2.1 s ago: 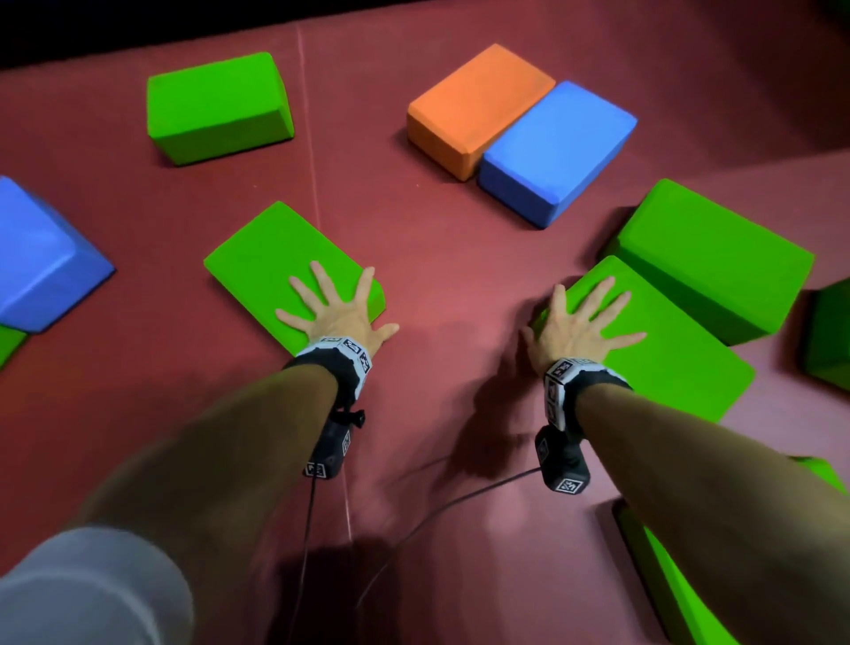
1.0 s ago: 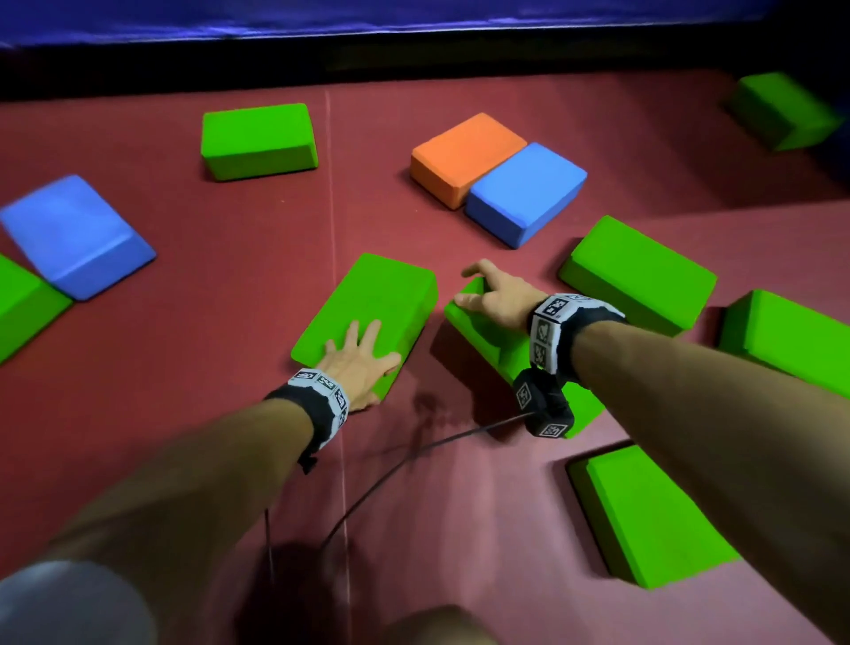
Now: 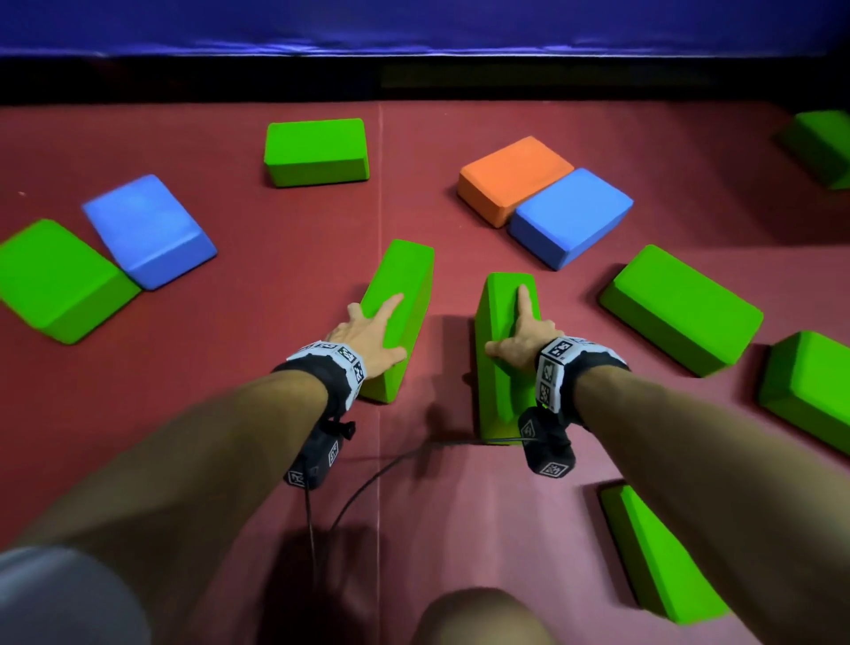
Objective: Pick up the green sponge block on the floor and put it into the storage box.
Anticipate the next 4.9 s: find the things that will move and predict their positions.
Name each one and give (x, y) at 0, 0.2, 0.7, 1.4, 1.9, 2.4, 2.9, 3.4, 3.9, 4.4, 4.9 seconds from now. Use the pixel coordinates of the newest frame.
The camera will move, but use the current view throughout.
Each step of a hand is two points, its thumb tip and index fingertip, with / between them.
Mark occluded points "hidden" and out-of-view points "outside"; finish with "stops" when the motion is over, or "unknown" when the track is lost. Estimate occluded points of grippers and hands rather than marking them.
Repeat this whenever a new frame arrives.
green sponge block: (396, 317) (330, 304) outside hidden hidden hidden hidden hidden hidden hidden hidden
green sponge block: (509, 356) (468, 330) outside hidden hidden hidden hidden hidden hidden hidden hidden
left hand: (400, 351)/(402, 292) (347, 337)/(349, 274) outside unknown
right hand: (483, 345)/(527, 285) (447, 309)/(485, 240) outside unknown

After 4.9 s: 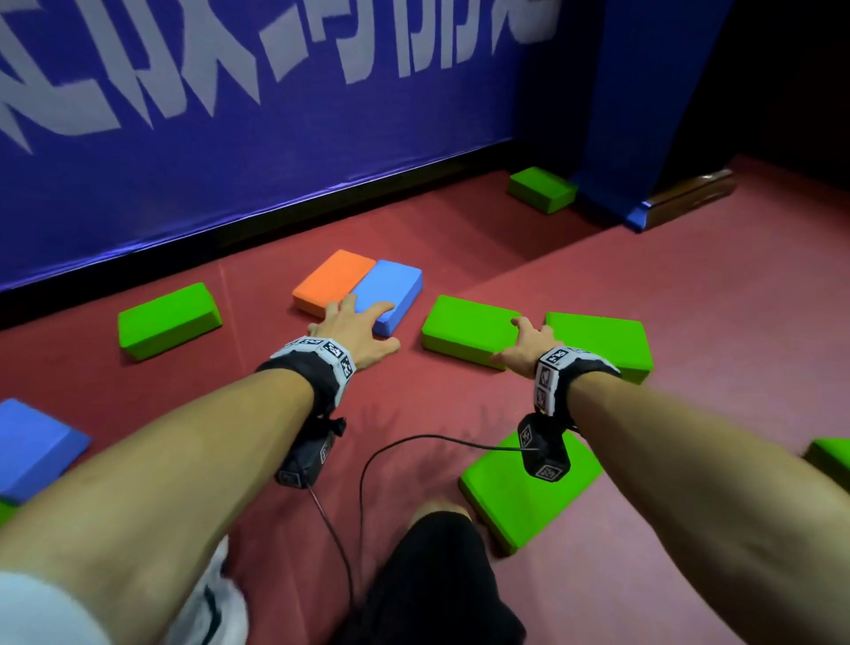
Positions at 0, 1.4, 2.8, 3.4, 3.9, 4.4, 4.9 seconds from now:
green sponge block: (470, 331) (471, 322) (464, 338) (439, 382) (446, 380) (423, 364) (246, 292)
green sponge block: (529, 487) (514, 468) (518, 383) (499, 376) (520, 376) (493, 354) (281, 275)
left hand: (395, 342)/(390, 304) (478, 370)/(490, 335) (462, 366)/(469, 329) (447, 370)/(436, 353) (457, 402)/(457, 346) (430, 384)/(438, 336) (254, 305)/(257, 252)
right hand: (490, 358)/(515, 322) (518, 427)/(538, 433) (504, 370)/(533, 350) (498, 370)/(499, 341) (503, 394)/(522, 351) (485, 380)/(479, 332) (314, 290)/(314, 247)

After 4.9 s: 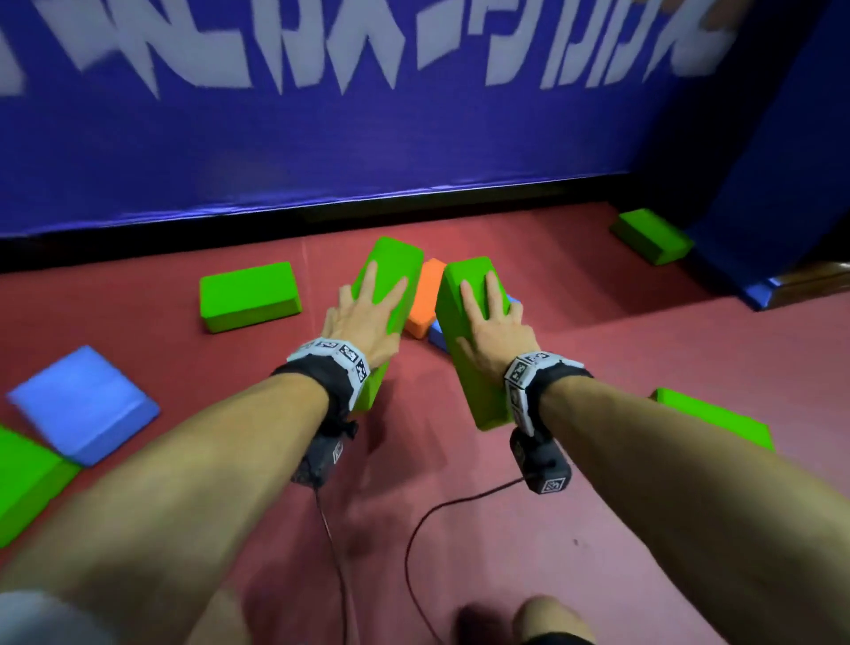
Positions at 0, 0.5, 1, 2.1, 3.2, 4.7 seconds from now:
green sponge block: (382, 319) outside hidden hidden hidden hidden
green sponge block: (475, 342) (281, 67) hidden hidden hidden hidden
left hand: (390, 338)/(405, 278) (208, 155)/(221, 60) unknown
right hand: (458, 335)/(466, 285) (292, 144)/(302, 63) outside unknown

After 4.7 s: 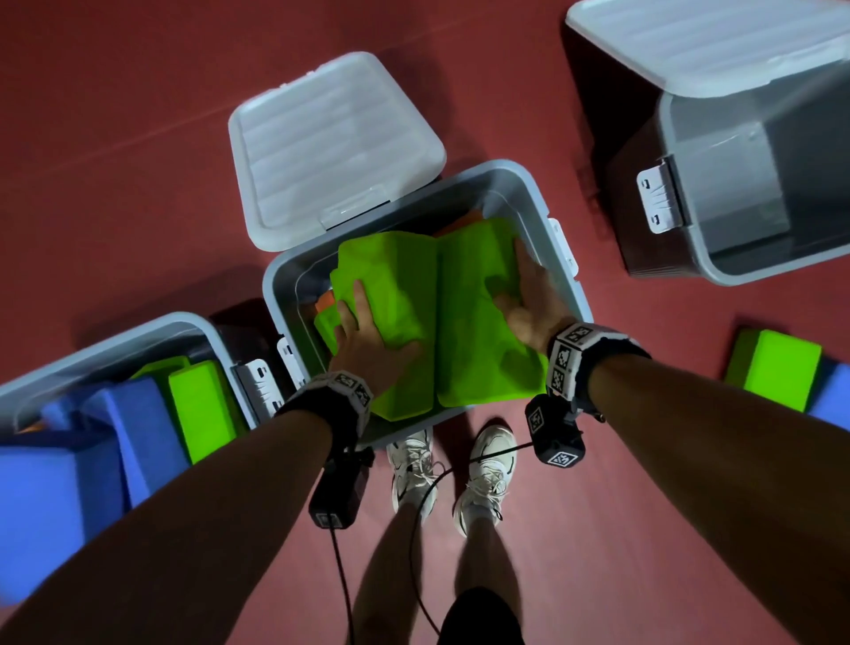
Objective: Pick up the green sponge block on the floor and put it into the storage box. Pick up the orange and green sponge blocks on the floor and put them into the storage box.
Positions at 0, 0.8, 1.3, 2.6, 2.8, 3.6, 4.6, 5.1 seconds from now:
green sponge block: (386, 322) (368, 307) (363, 266) stops
green sponge block: (487, 314) (477, 303) (494, 336) stops
left hand: (418, 345)/(354, 281) (410, 338)/(372, 260) (643, 276)/(599, 184) unknown
right hand: (492, 287)/(521, 238) (479, 324)/(498, 270) (683, 315)/(711, 243) unknown

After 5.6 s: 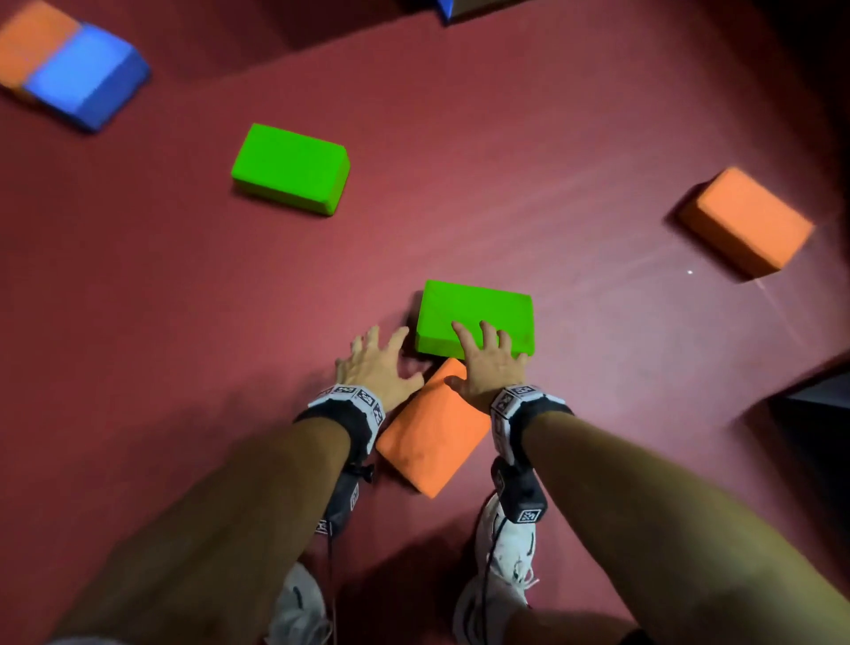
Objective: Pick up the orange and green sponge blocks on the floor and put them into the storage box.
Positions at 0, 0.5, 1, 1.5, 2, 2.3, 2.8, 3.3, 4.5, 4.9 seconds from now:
orange sponge block: (436, 428) (443, 427) (427, 411) (341, 370) (284, 367) outside hidden hidden outside outside
green sponge block: (475, 321) (477, 318) (473, 319) (477, 322) (416, 339) (168, 343) hidden hidden outside outside
left hand: (422, 375)/(403, 326) (437, 430)/(411, 387) (423, 426)/(398, 389) (352, 401)/(343, 344) (288, 407)/(254, 335) outside unknown
right hand: (446, 378)/(456, 320) (462, 352)/(450, 319) (454, 343)/(454, 313) (449, 345)/(431, 311) (390, 358)/(386, 293) outside unknown

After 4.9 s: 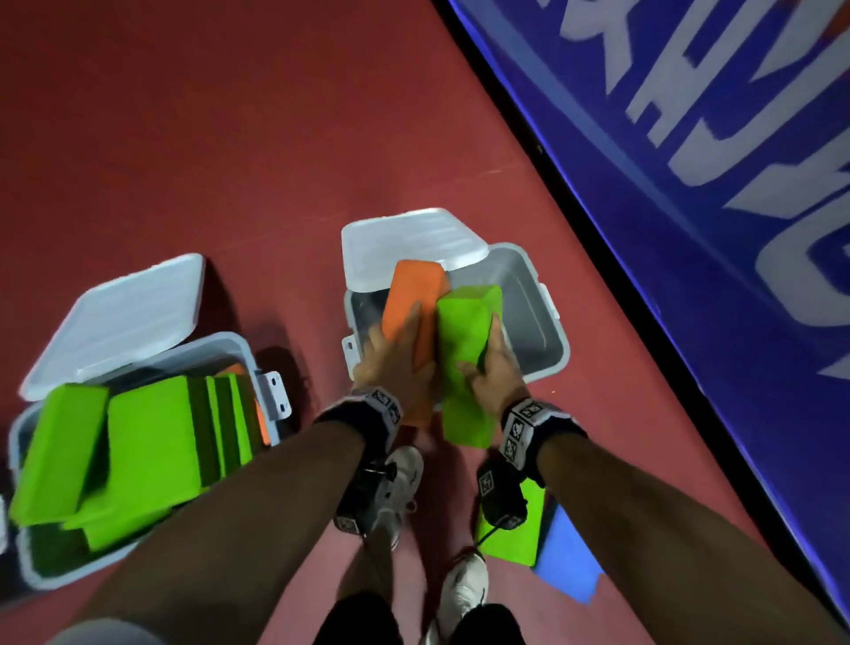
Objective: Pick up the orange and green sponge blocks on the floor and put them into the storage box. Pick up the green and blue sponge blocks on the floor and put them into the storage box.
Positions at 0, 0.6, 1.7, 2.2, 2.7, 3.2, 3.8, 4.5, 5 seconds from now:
orange sponge block: (413, 332) (412, 339) (441, 342) stops
green sponge block: (469, 362) (464, 338) (505, 348) stops
green sponge block: (511, 525) (511, 525) (511, 525) (511, 525) (511, 505) (485, 488) (481, 473) (508, 356) (432, 321)
blue sponge block: (570, 555) (570, 555) (570, 555) (570, 555) (576, 543) (593, 553) (592, 542) (588, 369) (484, 319)
left hand: (435, 361)/(413, 305) (414, 373)/(412, 331) (563, 535)/(581, 496) (548, 536)/(552, 501) (544, 530)/(540, 490) (502, 512)/(520, 485) (496, 500)/(505, 456) (527, 384)/(526, 330) (455, 364)/(458, 317)
right hand: (461, 365)/(498, 316) (461, 370)/(485, 342) (605, 587)/(641, 578) (575, 550)/(602, 528) (543, 529)/(576, 514) (579, 555)/(589, 523) (560, 542)/(605, 521) (559, 395)/(594, 342) (511, 370)/(533, 326)

